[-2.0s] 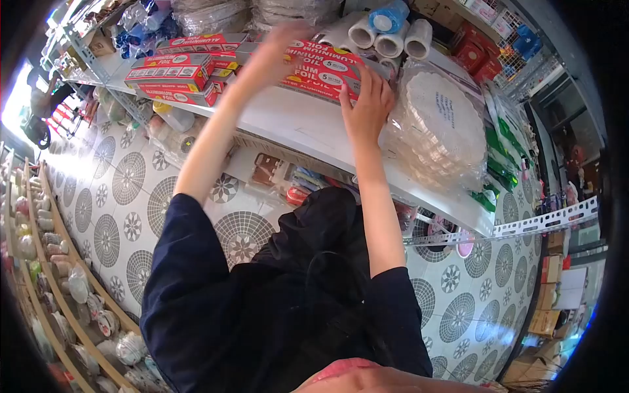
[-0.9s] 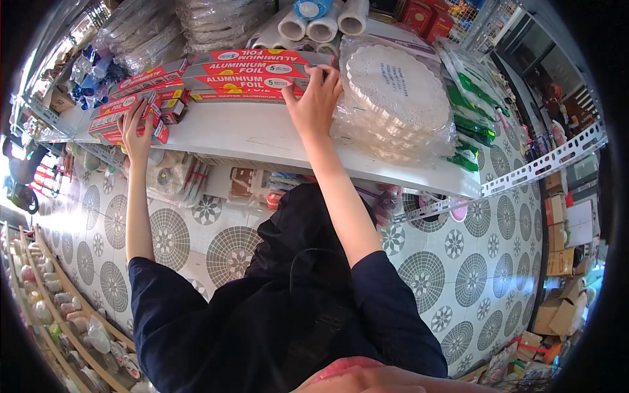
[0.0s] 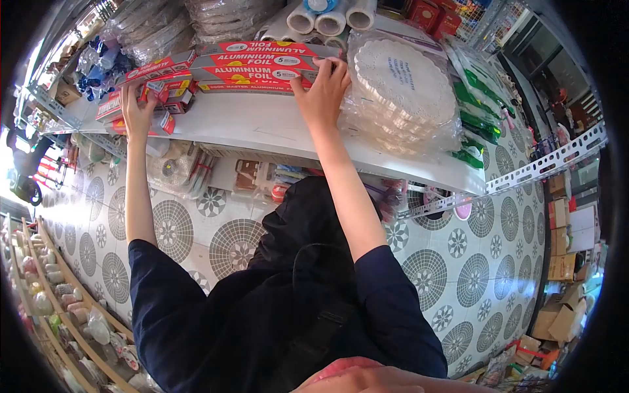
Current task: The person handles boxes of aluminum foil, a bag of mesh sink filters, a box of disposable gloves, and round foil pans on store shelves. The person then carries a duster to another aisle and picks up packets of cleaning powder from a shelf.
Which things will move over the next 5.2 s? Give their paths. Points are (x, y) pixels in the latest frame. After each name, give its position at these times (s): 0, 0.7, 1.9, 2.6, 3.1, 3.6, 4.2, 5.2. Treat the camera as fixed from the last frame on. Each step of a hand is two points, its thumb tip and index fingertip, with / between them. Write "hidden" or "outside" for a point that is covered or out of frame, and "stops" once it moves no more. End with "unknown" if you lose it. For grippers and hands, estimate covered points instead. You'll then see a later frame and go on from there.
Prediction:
red aluminium foil box: (128, 101) (234, 99) (252, 99) (256, 96) (258, 95) (254, 98) (255, 96) hidden
red aluminium foil box: hidden (139, 95) (139, 95) (139, 95) (139, 95) (139, 95) (136, 92) (265, 96)
left hand: (152, 90)/(142, 81) (269, 112)/(263, 89) (205, 65)/(189, 55) (220, 38)/(210, 59) (210, 40)/(211, 51) (209, 42)/(216, 53) (161, 87)/(163, 64) (202, 73)/(176, 74)
right hand: (297, 77)/(317, 62) (310, 74)/(313, 69) (275, 106)/(270, 88) (282, 109)/(276, 91) (288, 110)/(280, 92) (285, 108)/(282, 93) (284, 101)/(289, 85) (271, 111)/(279, 115)

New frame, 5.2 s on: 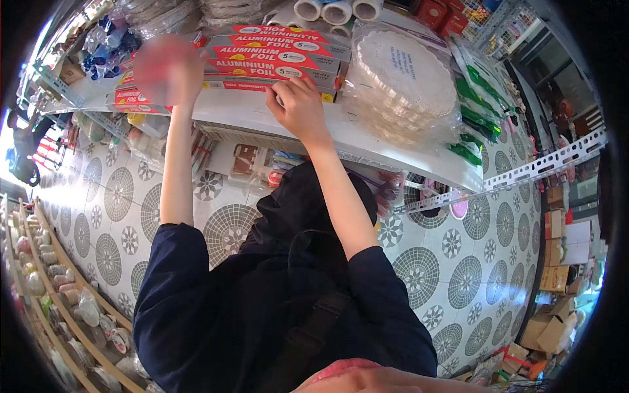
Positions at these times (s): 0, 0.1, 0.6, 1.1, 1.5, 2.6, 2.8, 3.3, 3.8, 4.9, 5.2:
red aluminium foil box: (267, 75) (269, 75) (271, 55) stops
red aluminium foil box: (143, 99) (143, 99) (143, 99) (155, 103) (243, 98) (260, 101) stops
red aluminium foil box: hidden hidden hidden hidden hidden (151, 91) (148, 85) (261, 79) stops
red aluminium foil box: hidden hidden hidden hidden hidden (153, 72) (153, 72) (153, 72) (153, 72) (156, 70) (161, 40)
left hand: (206, 53)/(181, 54) (208, 54)/(194, 54) (197, 59)/(194, 60) (187, 110)/(177, 86) (202, 92)/(177, 79) (161, 101)/(160, 76) (156, 94)/(156, 72) (287, 88)/(311, 69) (210, 69)/(184, 54) (168, 76)/(168, 57) (177, 41)/(179, 16)
right hand: (272, 90)/(279, 95) (272, 89)/(281, 95) (274, 90)/(282, 95) (279, 88)/(285, 93) (279, 87)/(284, 91) (270, 95)/(275, 96) (272, 94)/(276, 95) (273, 110)/(268, 104) (259, 99)/(261, 71) (255, 104)/(243, 72) (256, 104)/(247, 72)

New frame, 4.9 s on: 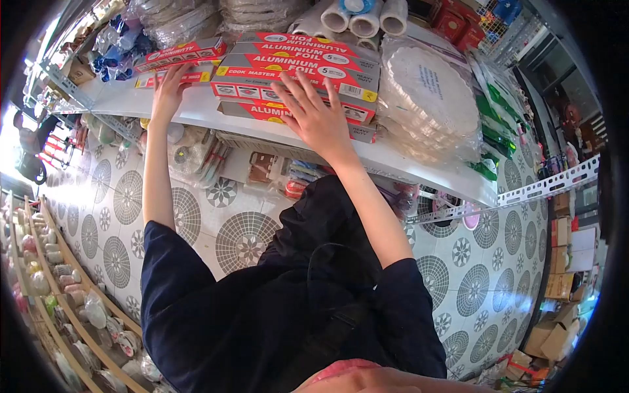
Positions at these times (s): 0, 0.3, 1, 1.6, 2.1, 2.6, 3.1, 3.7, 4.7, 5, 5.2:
red aluminium foil box: (177, 77) (187, 47) (307, 36) (309, 30) stops
red aluminium foil box: (179, 54) (179, 54) (179, 54) (179, 55) (205, 30) (301, 46) (306, 40) stops
red aluminium foil box: hidden hidden (187, 69) (187, 69) (187, 69) (187, 69) (187, 69) (189, 63) (306, 65) (297, 61) (297, 59)
left hand: (187, 82)/(188, 62) (202, 47)/(205, 20) (335, 45)/(354, 30) (225, 26)/(231, 4) (201, 32)/(205, 9) (335, 54)/(352, 39) (279, 16)/outside (186, 70)/(189, 52) (305, 75)/(330, 56) (293, 67)/(310, 47) (295, 66)/(313, 47)
right hand: (285, 119)/(276, 85) (286, 119)/(280, 86) (289, 119)/(279, 88) (286, 117)/(279, 86) (287, 115)/(280, 85) (289, 116)/(284, 90) (287, 115)/(278, 88) (286, 115)/(280, 86) (286, 130)/(299, 131) (287, 129)/(301, 129) (289, 125)/(301, 126)

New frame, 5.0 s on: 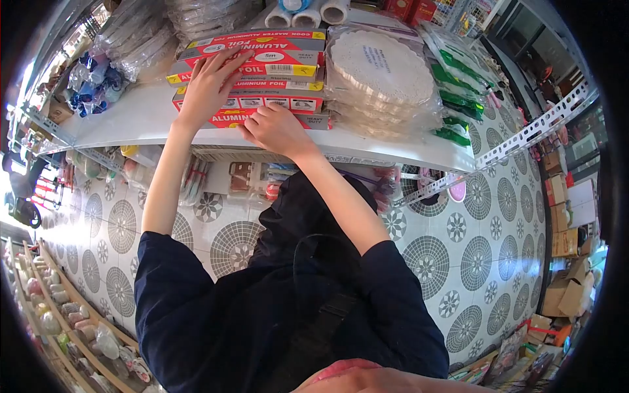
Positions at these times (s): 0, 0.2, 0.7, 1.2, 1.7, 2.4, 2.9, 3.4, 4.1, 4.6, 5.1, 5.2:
green and white bag of mesh sink filters: (452, 51) (452, 51) (452, 51) (452, 51) (452, 51) (470, 31) (459, 50) (404, 130) (380, 149) (423, 157) (340, 129) (352, 139)
left hand: (238, 73)/(250, 52) (241, 72)/(252, 52) (240, 70)/(242, 46) (178, 90)/(171, 91) (172, 102)/(170, 98) (174, 104)/(169, 100) (175, 103)/(168, 101) (372, 168)/(347, 106) (370, 171)/(369, 159) (376, 182)/(346, 127) (337, 161)/(342, 147) (343, 167)/(347, 151)
right hand: (244, 131)/(258, 129) (245, 127)/(256, 126) (247, 127)/(256, 124) (248, 127)/(257, 124) (446, 90)/(460, 86) (531, 20)/(533, 32) (546, 33)/(542, 35) (444, 54)/(431, 36) (420, 187)/(414, 177) (428, 200)/(446, 186) (405, 188)/(424, 174) (406, 187)/(419, 173)

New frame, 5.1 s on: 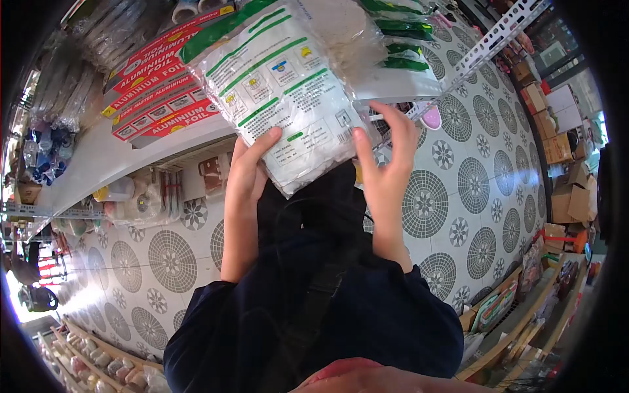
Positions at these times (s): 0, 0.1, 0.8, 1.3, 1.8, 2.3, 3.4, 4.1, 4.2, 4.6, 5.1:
green and white bag of mesh sink filters: (275, 93) (290, 99) (309, 103) (305, 100) (305, 100) (300, 101) (309, 102) (308, 103) (307, 99) (296, 101) (310, 109)
left hand: (275, 129)/(279, 111) (282, 132)/(285, 114) (300, 142)/(305, 125) (293, 144)/(301, 131) (291, 143)/(300, 128) (287, 142)/(290, 124) (284, 141)/(286, 125) (274, 131)/(283, 121) (272, 130)/(280, 119) (258, 122)/(269, 114) (275, 129)/(264, 104)
right hand: (358, 133)/(375, 111) (360, 131)/(371, 111) (355, 139)/(358, 126) (349, 142)/(354, 124) (348, 142)/(353, 125) (340, 150)/(349, 146) (347, 140)/(349, 138) (347, 141)/(348, 135) (349, 140)/(349, 134) (367, 137)/(353, 122) (360, 140)/(352, 128)

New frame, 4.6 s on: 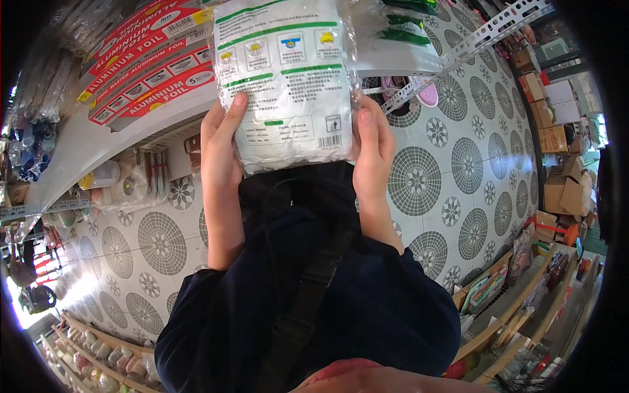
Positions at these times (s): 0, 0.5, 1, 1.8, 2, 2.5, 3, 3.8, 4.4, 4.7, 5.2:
green and white bag of mesh sink filters: (283, 69) (300, 77) (316, 79) (271, 70) (330, 87) (367, 84) (370, 82) (371, 73) (377, 85) (387, 90) (388, 88)
left hand: (239, 94)/(252, 84) (258, 100)/(247, 73) (266, 106)/(264, 82) (283, 80)/(343, 84) (304, 86)/(345, 83) (328, 53)/(313, 31) (326, 166)/(322, 139) (271, 111)/(266, 102) (321, 127)/(297, 84) (296, 111)/(296, 100) (282, 104)/(286, 103)
right hand: (365, 111)/(348, 93) (356, 114)/(348, 100) (379, 107)/(356, 98) (354, 127)/(348, 111) (378, 132)/(367, 99) (388, 119)/(382, 94) (389, 111)/(388, 91) (363, 119)/(359, 103) (361, 127)/(360, 113) (353, 131)/(350, 117) (360, 138)/(360, 120)

